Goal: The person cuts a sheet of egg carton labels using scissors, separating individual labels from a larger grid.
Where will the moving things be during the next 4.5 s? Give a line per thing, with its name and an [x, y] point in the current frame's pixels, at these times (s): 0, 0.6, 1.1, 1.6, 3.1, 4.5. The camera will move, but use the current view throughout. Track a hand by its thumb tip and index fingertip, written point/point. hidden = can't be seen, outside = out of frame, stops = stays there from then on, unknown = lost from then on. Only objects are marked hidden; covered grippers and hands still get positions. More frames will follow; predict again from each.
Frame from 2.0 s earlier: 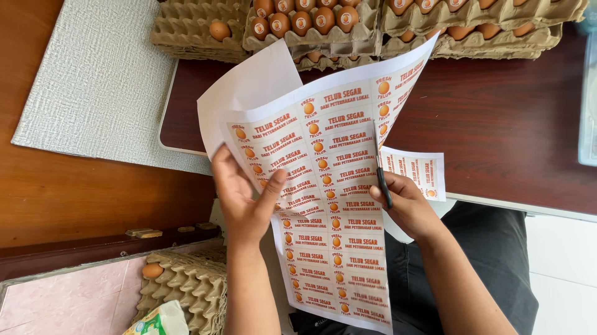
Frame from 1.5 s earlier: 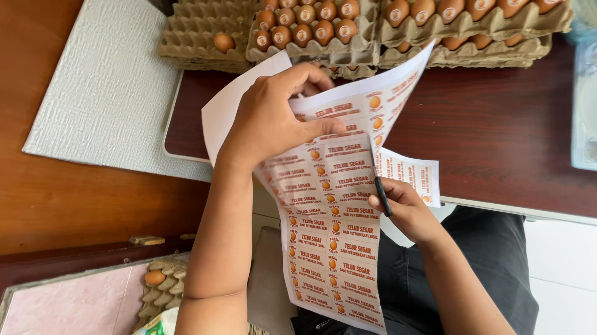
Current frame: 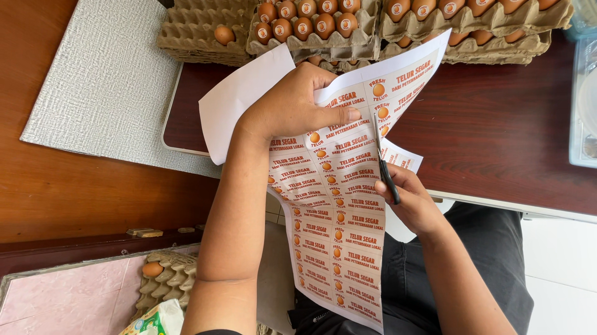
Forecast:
left hand: [356, 115]/[345, 115] [354, 119]/[344, 119] [358, 117]/[345, 119] [359, 119]/[349, 120] [359, 120]/[347, 124] [362, 124]/[351, 125]
right hand: [373, 181]/[366, 186] [375, 183]/[370, 189] [377, 185]/[373, 192] [375, 182]/[375, 194] [378, 186]/[380, 197] [382, 190]/[388, 201]

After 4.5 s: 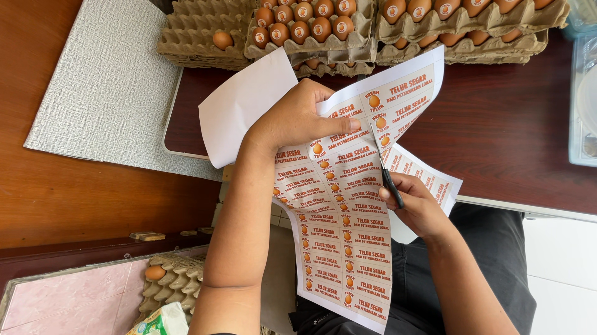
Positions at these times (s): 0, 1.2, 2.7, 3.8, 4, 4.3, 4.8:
black-handled scissors: [384, 168] [385, 169] [384, 155] [388, 159] stops
right hand: [380, 192]/[386, 203] [371, 185]/[379, 197] [376, 177]/[371, 181] [378, 179]/[369, 187] stops

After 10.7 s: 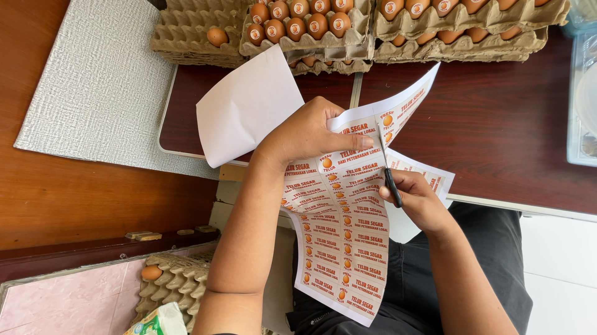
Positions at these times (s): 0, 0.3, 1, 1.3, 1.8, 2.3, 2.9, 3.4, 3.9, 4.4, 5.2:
left hand: [365, 144]/[354, 143] [365, 146]/[354, 144] [365, 146]/[354, 144] [364, 147]/[354, 145] [368, 130]/[355, 143] [367, 131]/[355, 144] [365, 133]/[355, 146] [373, 131]/[366, 140] [373, 131]/[367, 140] [370, 130]/[365, 142] [377, 146]/[371, 156]
right hand: [374, 184]/[381, 201] [376, 185]/[382, 201] [375, 186]/[383, 203] [375, 185]/[382, 201] [378, 186]/[389, 201] [377, 185]/[389, 200] [376, 184]/[388, 201] [378, 186]/[376, 195] [376, 179]/[368, 184] [380, 179]/[364, 181] [378, 188]/[362, 188]

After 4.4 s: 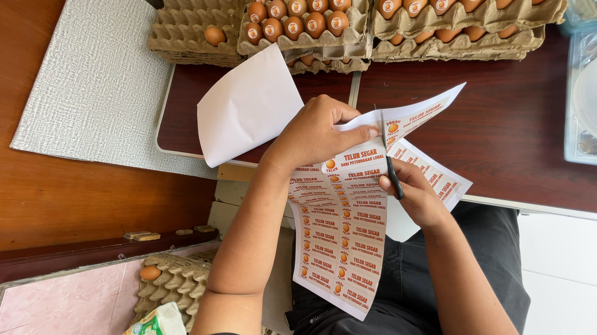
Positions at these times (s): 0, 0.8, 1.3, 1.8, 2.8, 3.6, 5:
left hand: [368, 129]/[363, 140] [375, 144]/[370, 155] [370, 143]/[368, 152] stops
right hand: [379, 178]/[363, 179] [377, 187]/[361, 186] [376, 186]/[359, 184] [375, 185]/[359, 185] [374, 182]/[365, 188] stops

